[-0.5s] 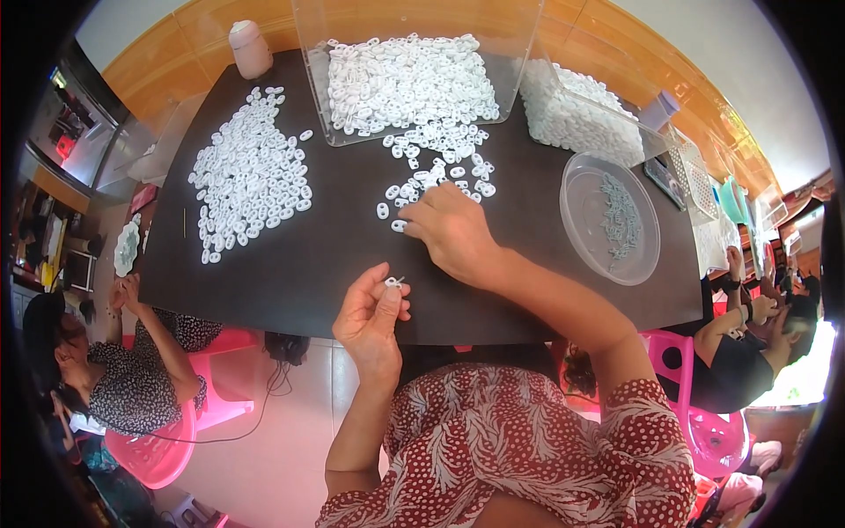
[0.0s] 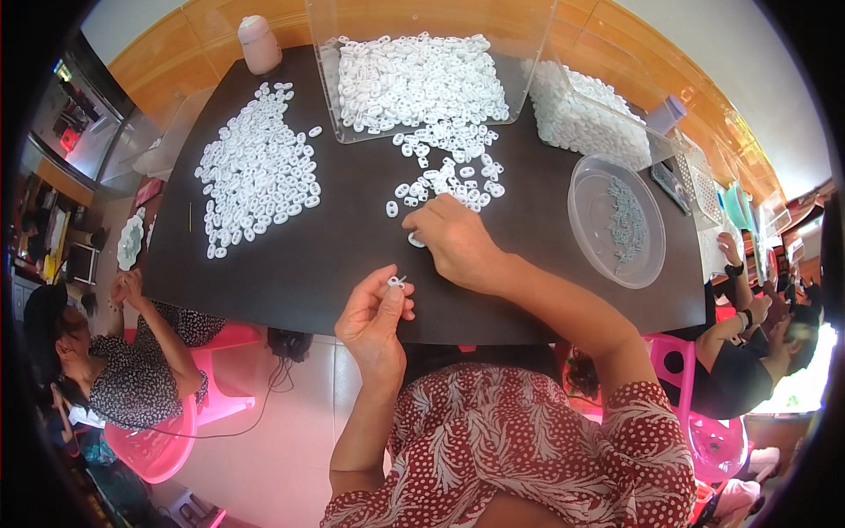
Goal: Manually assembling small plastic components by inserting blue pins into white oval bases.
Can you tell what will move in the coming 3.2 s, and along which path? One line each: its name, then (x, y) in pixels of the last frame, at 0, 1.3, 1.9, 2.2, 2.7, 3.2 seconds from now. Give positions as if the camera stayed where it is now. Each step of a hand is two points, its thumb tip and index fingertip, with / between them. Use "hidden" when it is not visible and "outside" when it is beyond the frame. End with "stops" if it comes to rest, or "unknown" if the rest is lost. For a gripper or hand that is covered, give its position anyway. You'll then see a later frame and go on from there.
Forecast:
white oval base with blue pin: (397, 282) (463, 288) (473, 291) (468, 294) (462, 300) (457, 303)
white oval two-hole plastic piece: (416, 239) hidden (488, 278) (486, 283) (478, 289) (474, 293)
left hand: (396, 285)/(391, 267) (456, 284)/(461, 281) (467, 290)/(470, 278) (466, 295)/(466, 284) (461, 300)/(462, 291) (456, 304)/(457, 295)
right hand: (424, 236)/(413, 229) (476, 279)/(478, 289) (497, 270)/(490, 284) (497, 276)/(491, 289) (489, 282)/(484, 294) (485, 287)/(481, 297)

